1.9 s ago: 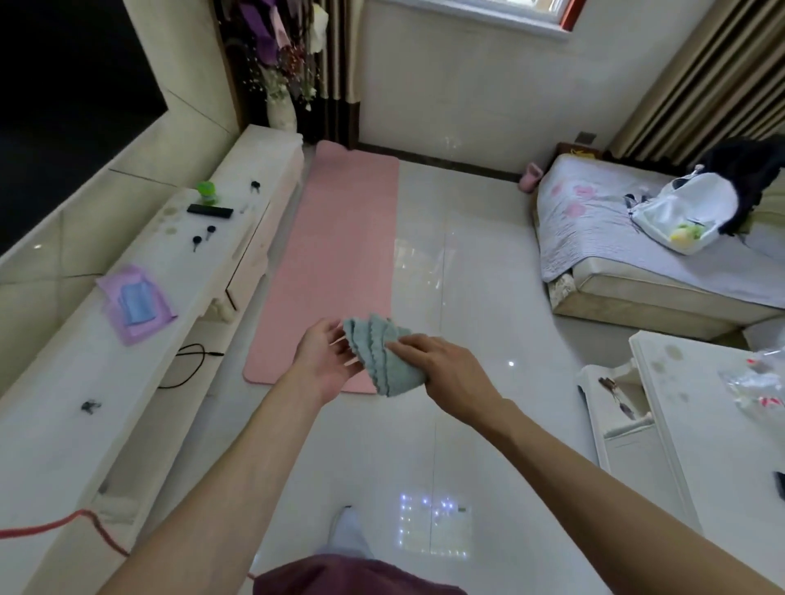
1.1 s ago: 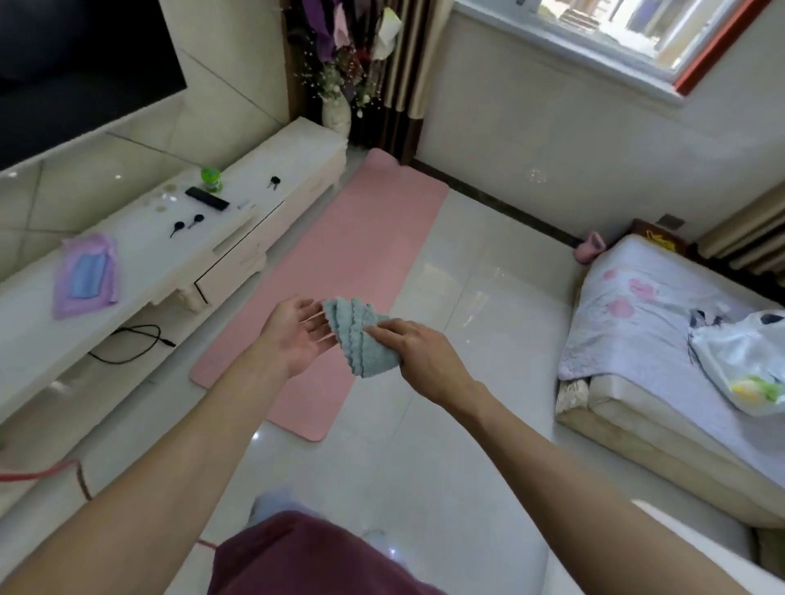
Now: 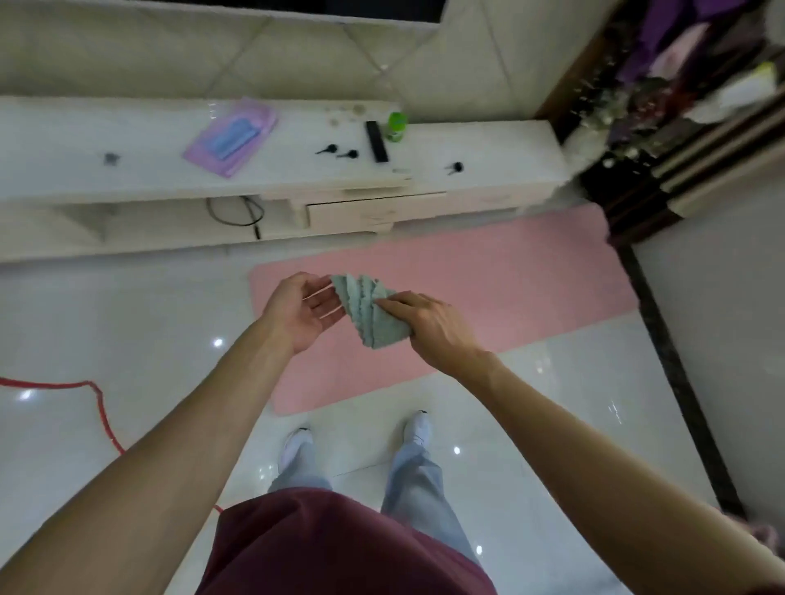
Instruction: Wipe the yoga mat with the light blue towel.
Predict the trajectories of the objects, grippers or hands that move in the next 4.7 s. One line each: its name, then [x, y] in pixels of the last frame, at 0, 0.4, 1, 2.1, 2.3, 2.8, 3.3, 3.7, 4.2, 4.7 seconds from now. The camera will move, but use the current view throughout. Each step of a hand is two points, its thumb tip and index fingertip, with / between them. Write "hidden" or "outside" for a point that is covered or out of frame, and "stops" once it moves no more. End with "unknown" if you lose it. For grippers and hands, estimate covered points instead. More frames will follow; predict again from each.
light blue towel: [372, 310] [380, 346] [268, 386] [290, 355] [292, 345] [295, 351] [283, 338] [286, 296] [265, 269] [260, 297]
left hand: [323, 285]/[335, 282] [324, 348]/[333, 342] [214, 390]/[224, 382] [279, 362]/[283, 356] [286, 368]/[277, 359] [289, 374]/[278, 362] [277, 347]/[271, 336] stops
right hand: [416, 325]/[382, 304] [419, 339]/[375, 332] [300, 379]/[268, 373] [307, 356]/[295, 348] [297, 349]/[288, 343] [298, 368]/[296, 357] [285, 338]/[288, 336] [288, 286]/[291, 283] [269, 281]/[260, 268] [269, 299]/[255, 292]

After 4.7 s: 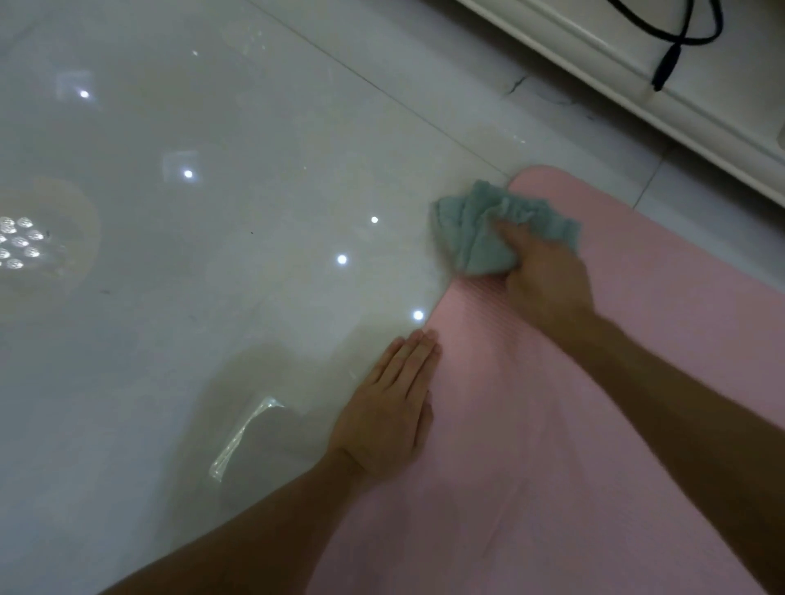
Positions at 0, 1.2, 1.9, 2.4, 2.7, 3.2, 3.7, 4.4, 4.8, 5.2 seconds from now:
light blue towel: [497, 229] [484, 302] [464, 344] [391, 488] [350, 549] [335, 568] [385, 471] [514, 430] [562, 384] [583, 311]
left hand: [428, 390]/[435, 343] [428, 395]/[432, 350] [370, 495]/[381, 458] outside/[338, 551] outside/[268, 585] outside/[274, 593] [279, 587]/[289, 567] [403, 483]/[406, 440] [466, 413]/[464, 365] [455, 417]/[461, 371]
right hand: [519, 254]/[498, 208] [465, 343]/[465, 288] [454, 378]/[449, 348] [429, 561]/[383, 502] [405, 583]/[350, 550] outside/[314, 586] [420, 528]/[366, 474] [529, 413]/[523, 410] [577, 380]/[584, 363] unknown

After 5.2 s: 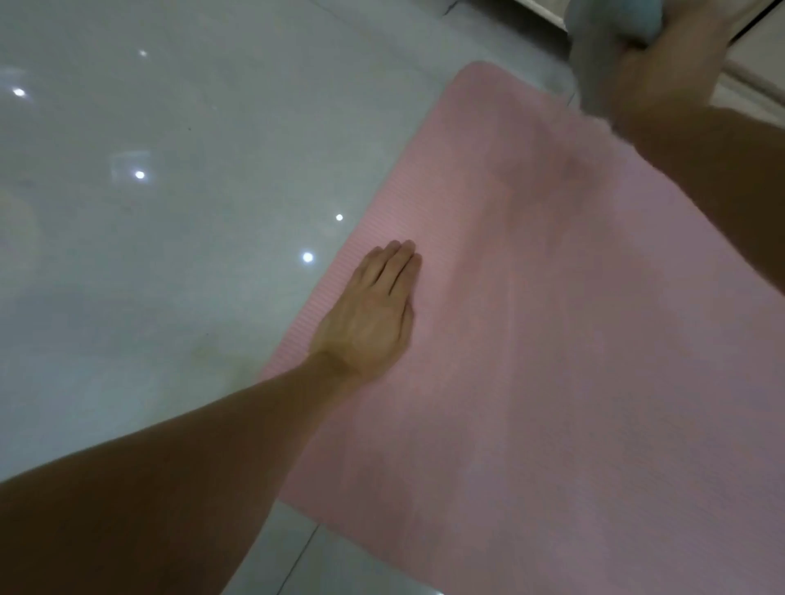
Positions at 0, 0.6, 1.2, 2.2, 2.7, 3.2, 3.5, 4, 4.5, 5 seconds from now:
light blue towel: [518, 193] [539, 119] [498, 161] [389, 392] [416, 329] [358, 543] [552, 305] [563, 325] [643, 214] [610, 139]
left hand: [403, 299]/[408, 259] [404, 301]/[409, 262] [407, 303]/[408, 262] [324, 407]/[333, 362] [300, 388]/[326, 352] [299, 374]/[324, 358] [393, 316]/[405, 303] [480, 311]/[499, 277] [493, 289]/[499, 257] [497, 288]/[502, 256]

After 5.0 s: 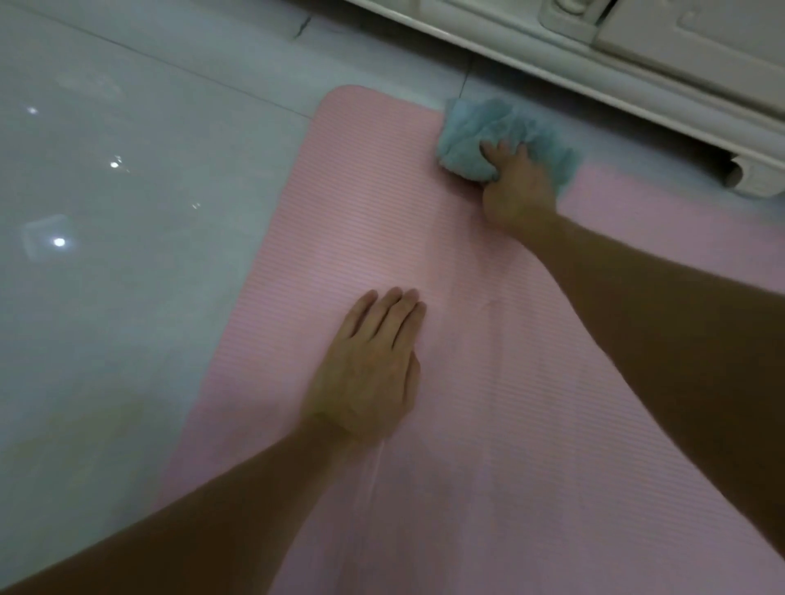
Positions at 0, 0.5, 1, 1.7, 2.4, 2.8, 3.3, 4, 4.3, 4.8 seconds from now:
light blue towel: [503, 145] [473, 208] [448, 376] outside outside [536, 446] [597, 223] [548, 256] [617, 139] [537, 347]
left hand: [410, 347]/[412, 303] [408, 350]/[413, 307] [409, 355]/[404, 319] [338, 480]/[357, 429] [332, 462]/[344, 444] [464, 341]/[496, 283] [479, 355]/[483, 310] [477, 355]/[480, 311] [478, 356]/[480, 310] [484, 369]/[482, 318]
right hand: [495, 179]/[484, 143] [502, 234]/[485, 212] [453, 464]/[437, 404] outside outside [580, 431]/[559, 434] [652, 206]/[631, 205] [563, 305]/[535, 254] [693, 162]/[671, 110] [541, 408]/[522, 352]

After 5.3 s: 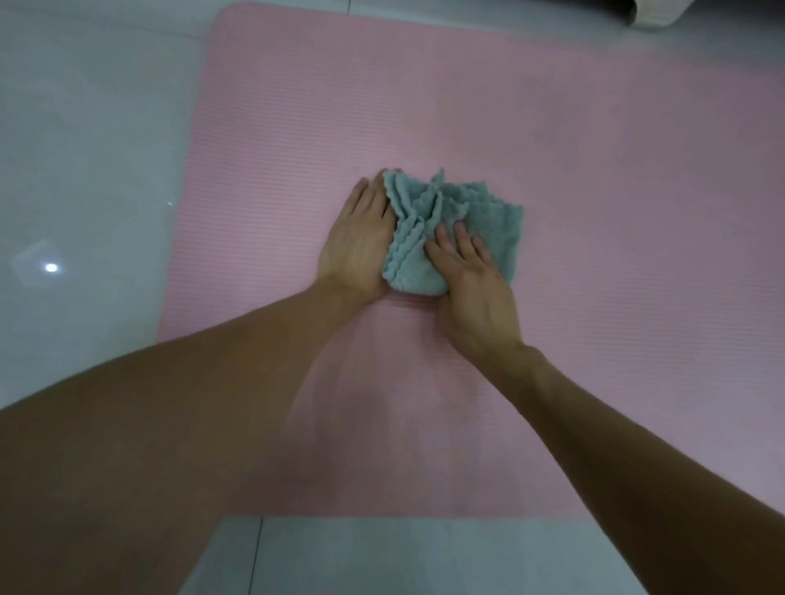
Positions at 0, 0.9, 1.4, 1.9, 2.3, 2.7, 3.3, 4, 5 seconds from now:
light blue towel: [450, 233] [431, 494] [530, 283] [545, 160] outside [506, 90] [510, 218] [501, 296] [568, 346]
left hand: [416, 242]/[404, 183] [391, 323]/[387, 282] [412, 236]/[411, 198] [455, 209]/[448, 173] [455, 205]/[444, 171] [456, 208]/[445, 174] [461, 225]/[446, 177] [436, 333]/[427, 286] [455, 281]/[456, 242]
right hand: [459, 284]/[433, 234] [457, 560]/[423, 496] [545, 262]/[545, 273] [547, 135]/[561, 135] [544, 2]/outside [520, 134]/[495, 91] [522, 259]/[490, 228] [519, 336]/[485, 292] [597, 330]/[596, 336]

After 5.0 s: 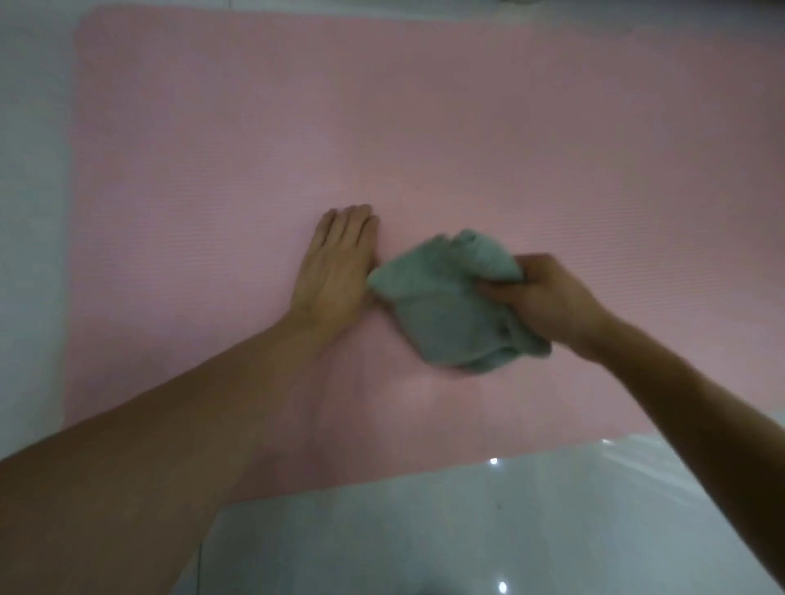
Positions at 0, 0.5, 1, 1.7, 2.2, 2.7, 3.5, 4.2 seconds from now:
light blue towel: [456, 302] [484, 119] [445, 32] [442, 140] [465, 312] [455, 415] [455, 441] [705, 527]
left hand: [363, 258]/[361, 221] [400, 212]/[390, 177] [397, 209]/[386, 175] [398, 215]/[389, 182] [399, 219]/[387, 185] [389, 337]/[383, 298] [354, 408]/[367, 371] outside
right hand: [479, 285]/[477, 290] [484, 102]/[492, 105] [445, 60]/[436, 18] [469, 169]/[441, 130] [482, 349]/[459, 310] [476, 458]/[444, 408] [482, 482]/[451, 448] outside/[757, 501]

